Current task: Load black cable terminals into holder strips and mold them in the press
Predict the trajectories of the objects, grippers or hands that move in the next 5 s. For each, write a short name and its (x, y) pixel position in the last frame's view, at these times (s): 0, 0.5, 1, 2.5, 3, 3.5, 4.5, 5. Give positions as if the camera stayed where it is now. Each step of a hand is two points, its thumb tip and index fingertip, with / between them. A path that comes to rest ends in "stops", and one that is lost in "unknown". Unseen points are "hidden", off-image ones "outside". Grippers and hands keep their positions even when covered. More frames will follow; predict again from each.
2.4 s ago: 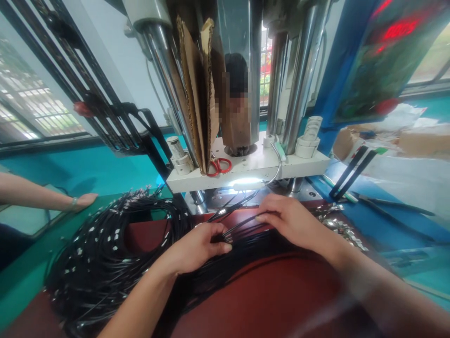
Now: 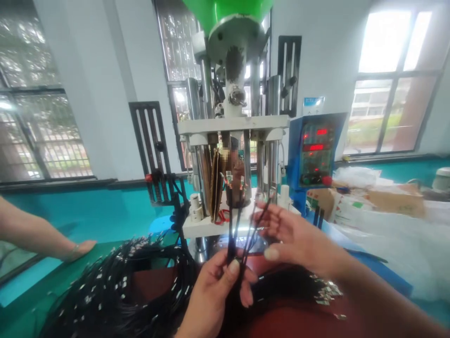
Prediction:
bunch of black cables with metal terminals: (238, 252) (269, 279) (273, 322) (252, 329) (257, 335) (254, 331) (255, 320) (259, 324)
metal holder strip: hidden hidden hidden (276, 308) (281, 306) (266, 294) (277, 299) (273, 299)
right hand: (269, 246)/(259, 205) (264, 235)/(265, 245) (261, 291)/(252, 274) (284, 308)/(273, 299) (294, 310)/(282, 299) (281, 303)/(269, 291) (290, 306)/(278, 297) (289, 308)/(276, 300)

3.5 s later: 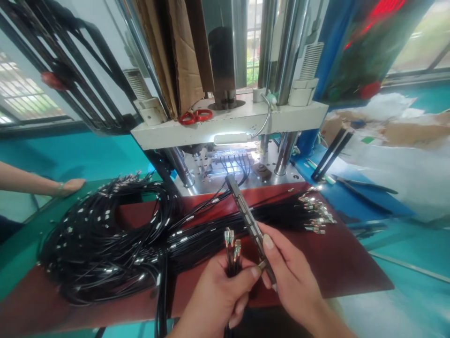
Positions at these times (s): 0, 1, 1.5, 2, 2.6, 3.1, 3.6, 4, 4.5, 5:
bunch of black cables with metal terminals: (233, 260) (235, 250) (238, 255) (239, 251) (232, 249) (240, 255) (230, 253) (230, 251) (233, 253) (236, 257)
metal holder strip: (250, 228) (262, 231) (258, 231) (254, 230) (264, 239) (261, 240) (271, 240) (271, 244) (271, 241) (264, 242)
left hand: (262, 265)/(259, 277) (256, 248)/(254, 255) (270, 260)/(261, 271) (268, 257)/(262, 267) (252, 244)/(249, 247) (267, 255)/(265, 273) (242, 242)/(245, 241) (241, 239)/(242, 247) (246, 237)/(252, 249) (261, 249)/(256, 270)
right hand: (266, 239)/(254, 224) (277, 240)/(264, 228) (275, 243)/(261, 231) (270, 249)/(260, 231) (279, 247)/(265, 233) (276, 247)/(262, 234) (285, 246)/(268, 231) (288, 250)/(268, 236) (286, 246)/(268, 235) (283, 250)/(264, 235)

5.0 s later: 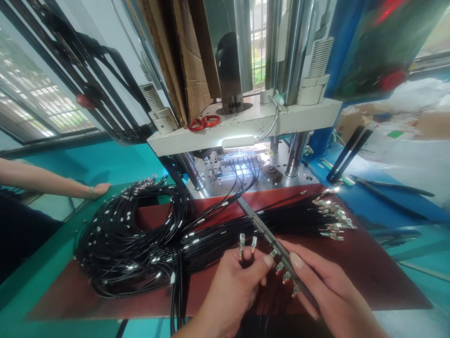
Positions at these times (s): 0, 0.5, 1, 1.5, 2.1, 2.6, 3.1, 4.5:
bunch of black cables with metal terminals: (247, 262) (244, 261) (255, 283) (251, 289) (247, 287) (248, 298) (251, 300) (266, 298)
metal holder strip: (276, 248) (287, 251) (284, 255) (276, 258) (292, 254) (289, 256) (288, 253) (291, 258)
left hand: (273, 254)/(268, 276) (254, 244)/(262, 250) (265, 252)/(271, 271) (265, 255)/(271, 276) (243, 250)/(246, 243) (255, 242)/(246, 247) (261, 242)/(260, 253) (227, 263)/(229, 262)
right hand: (296, 256)/(277, 240) (303, 259)/(281, 241) (300, 257)/(278, 243) (293, 269)/(275, 250) (308, 266)/(290, 251) (307, 261)/(285, 250) (304, 258)/(283, 246) (307, 261)/(283, 249)

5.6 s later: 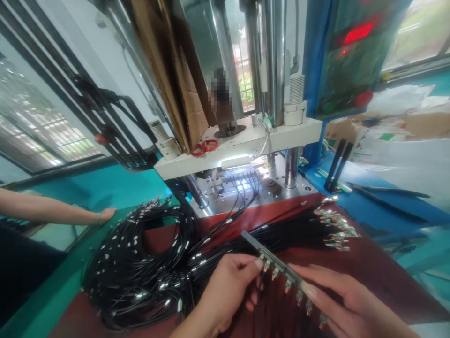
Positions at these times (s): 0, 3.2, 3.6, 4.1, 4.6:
metal holder strip: (285, 270) (268, 275) stops
metal holder strip: (239, 177) (243, 216) (238, 214) (245, 213) hidden
bunch of black cables with metal terminals: (230, 217) (185, 215) hidden hidden hidden
clear plastic molding runner: hidden (243, 222) (235, 220) (250, 232) outside
left hand: (265, 261)/(265, 285) (183, 205)/(183, 209) (219, 226)/(223, 218) (224, 222)/(229, 219) unknown
right hand: (304, 287)/(285, 269) (259, 210)/(263, 212) (246, 217)/(245, 214) (275, 232)/(268, 234) outside

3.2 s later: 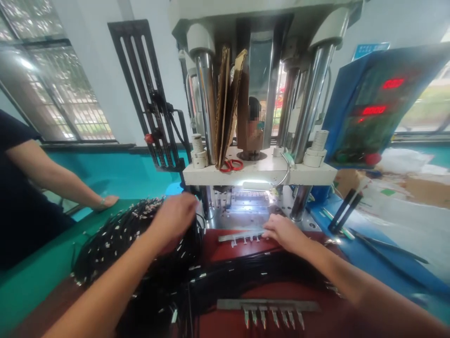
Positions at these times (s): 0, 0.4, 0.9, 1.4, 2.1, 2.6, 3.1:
bunch of black cables with metal terminals: (271, 329) (271, 329) (271, 329) (271, 329) (272, 275) (259, 244) (253, 229)
metal holder strip: (268, 305) (268, 305) (268, 305) (268, 305) (262, 228) (253, 209) (249, 199)
clear plastic molding runner: (245, 241) (240, 237) (259, 253) outside hidden hidden hidden
left hand: (197, 211)/(194, 214) (224, 239)/(228, 233) (228, 236)/(233, 235) unknown
right hand: (264, 233)/(266, 236) (251, 236)/(250, 233) (284, 258)/(275, 259) outside (306, 231)/(297, 227) unknown

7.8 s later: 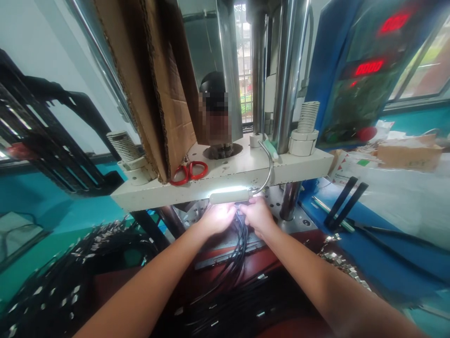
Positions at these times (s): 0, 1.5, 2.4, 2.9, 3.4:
right hand: (242, 207)/(248, 200) (243, 205)/(245, 210) stops

